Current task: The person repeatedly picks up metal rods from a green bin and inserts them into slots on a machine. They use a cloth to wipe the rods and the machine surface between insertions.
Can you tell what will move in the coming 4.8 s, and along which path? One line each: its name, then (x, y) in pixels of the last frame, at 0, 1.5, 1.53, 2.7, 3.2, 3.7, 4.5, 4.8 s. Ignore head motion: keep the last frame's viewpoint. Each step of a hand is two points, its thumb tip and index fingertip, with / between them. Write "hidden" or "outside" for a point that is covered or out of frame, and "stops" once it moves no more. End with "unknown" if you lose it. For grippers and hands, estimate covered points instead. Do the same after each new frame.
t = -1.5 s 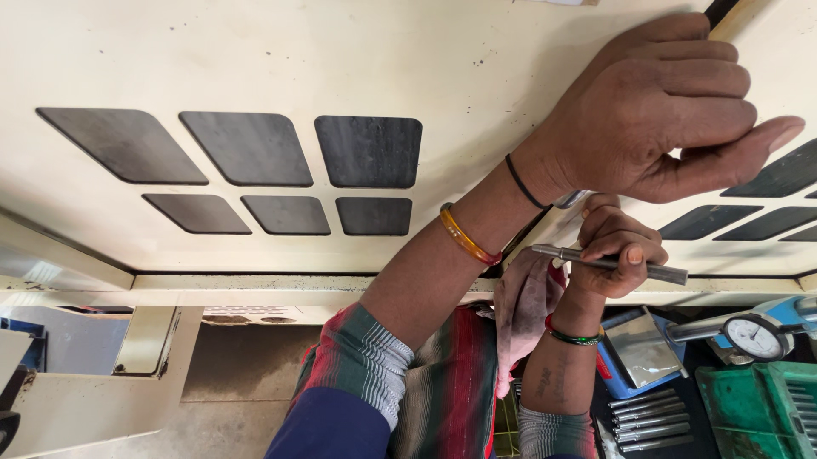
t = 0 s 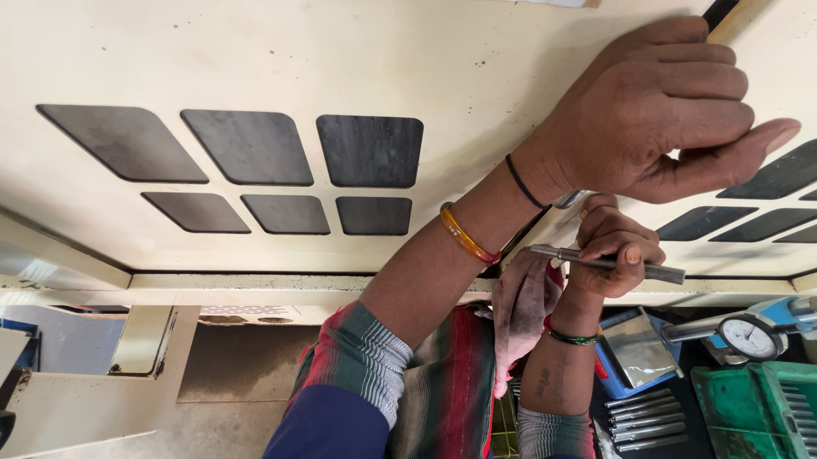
left hand: (807, 134)/(722, 151) (812, 133)/(723, 151) (813, 133)/(723, 151) (812, 131)/(717, 152) (807, 130)/(711, 152) (799, 124)/(689, 147) (798, 139)/(697, 153) (798, 135)/(693, 157)

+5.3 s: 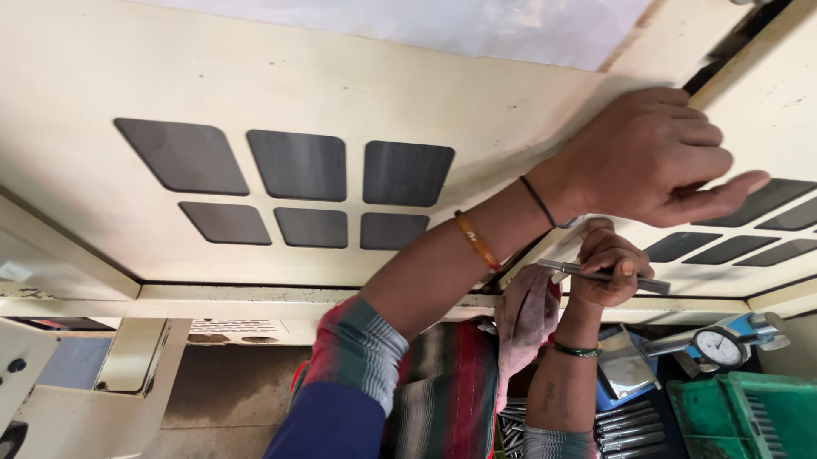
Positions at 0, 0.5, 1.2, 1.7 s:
steel rod: (604, 274) (601, 266) (375, 173) (316, 148)
cream sliding machine door with six windows: (380, 147) (258, 149) (24, 173) outside
left hand: (769, 180)/(684, 183) (614, 165)/(549, 182) (147, 84)/(114, 155) outside
right hand: (624, 262)/(589, 270) (607, 238)/(584, 251) (370, 135)/(365, 137) (330, 127)/(340, 116)

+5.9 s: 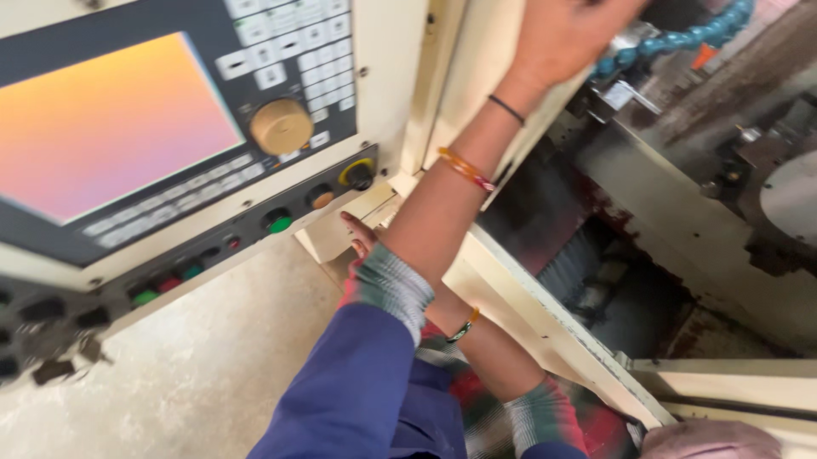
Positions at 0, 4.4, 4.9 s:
right hand: (354, 253)/(344, 213) outside outside

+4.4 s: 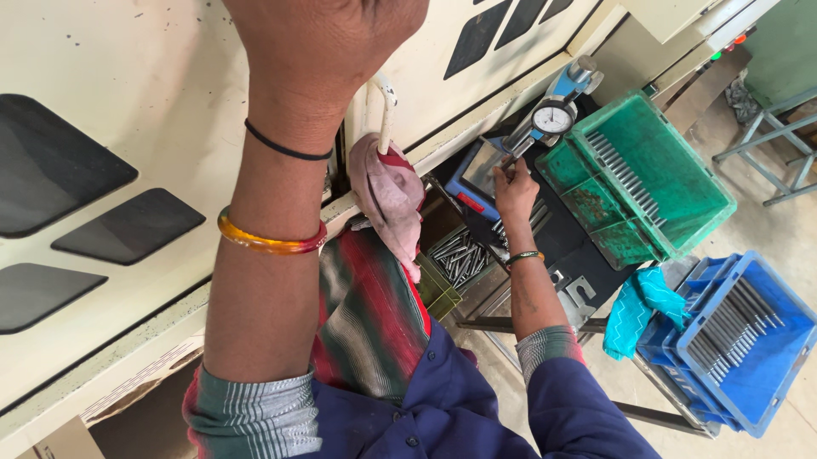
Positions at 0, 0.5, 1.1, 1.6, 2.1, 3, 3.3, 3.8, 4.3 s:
steel rod: (516, 153) (515, 153) (553, 153) (633, 142) hidden hidden hidden hidden hidden
pink cloth: (387, 198) (387, 198) (387, 198) (387, 198) (387, 198) (387, 198) (374, 173) (379, 181) (414, 215)
right hand: (496, 169)/(507, 161) (496, 168)/(507, 160) (539, 155)/(545, 149) (623, 138)/(620, 137) (676, 200)/(712, 180) (501, 202)/(546, 193) (364, 205)/(362, 172) (367, 189)/(373, 198) (415, 249)/(435, 258)

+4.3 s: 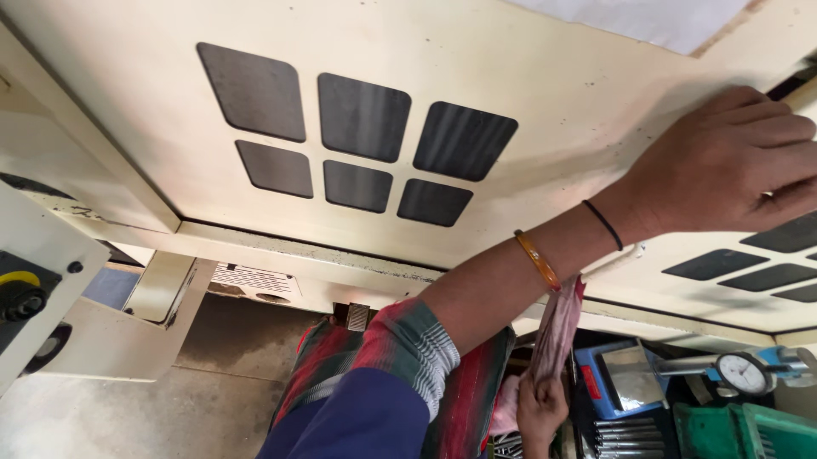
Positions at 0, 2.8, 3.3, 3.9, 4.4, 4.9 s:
steel rod: hidden (686, 265) (656, 289) stops
pink cloth: (549, 351) (538, 312) stops
left hand: outside/(806, 175) (771, 201)/(749, 183) unknown
right hand: (528, 376)/(540, 398) (679, 243)/(638, 236) (659, 270)/(623, 264) (680, 276)/(631, 277) stops

